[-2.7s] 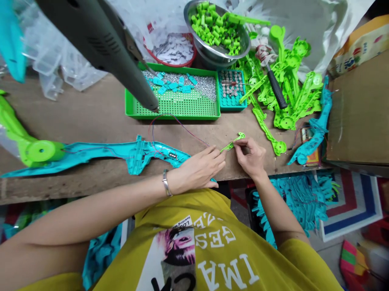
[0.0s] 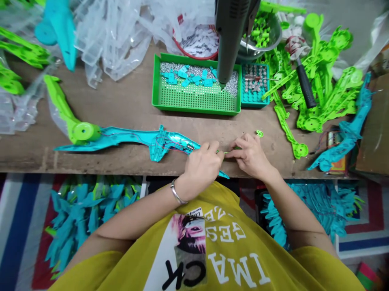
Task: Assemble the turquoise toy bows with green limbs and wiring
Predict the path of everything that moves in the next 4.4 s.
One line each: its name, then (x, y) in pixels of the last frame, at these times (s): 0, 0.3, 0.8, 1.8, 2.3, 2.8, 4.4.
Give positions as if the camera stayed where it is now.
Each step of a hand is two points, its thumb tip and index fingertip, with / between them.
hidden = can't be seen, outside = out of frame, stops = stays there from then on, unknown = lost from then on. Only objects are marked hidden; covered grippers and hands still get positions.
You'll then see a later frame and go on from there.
green plastic bow limb: (238, 149) (237, 148) (236, 149) (238, 147) (238, 147) (237, 147) (230, 152)
thin red and blue wire: (184, 146) (205, 152) (206, 152) (199, 148) (203, 148) (204, 152) (176, 138)
left hand: (218, 157)/(216, 161) (211, 165)/(215, 164) (203, 151)/(201, 156) (193, 146)/(195, 150) (193, 146)/(197, 148) unknown
right hand: (234, 152)/(222, 158) (231, 153)/(221, 158) (234, 152)/(225, 158) (214, 158)/(201, 153) (215, 158)/(200, 154) (212, 160)/(200, 156) (239, 156)/(238, 145)

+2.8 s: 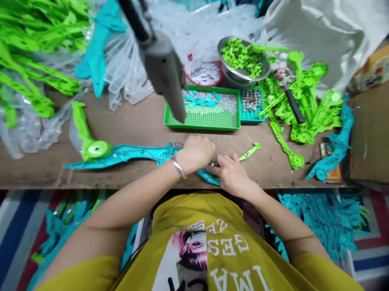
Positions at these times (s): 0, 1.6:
thin red and blue wire: (210, 163) (187, 151)
right hand: (217, 171)/(205, 167) (243, 166)/(242, 157)

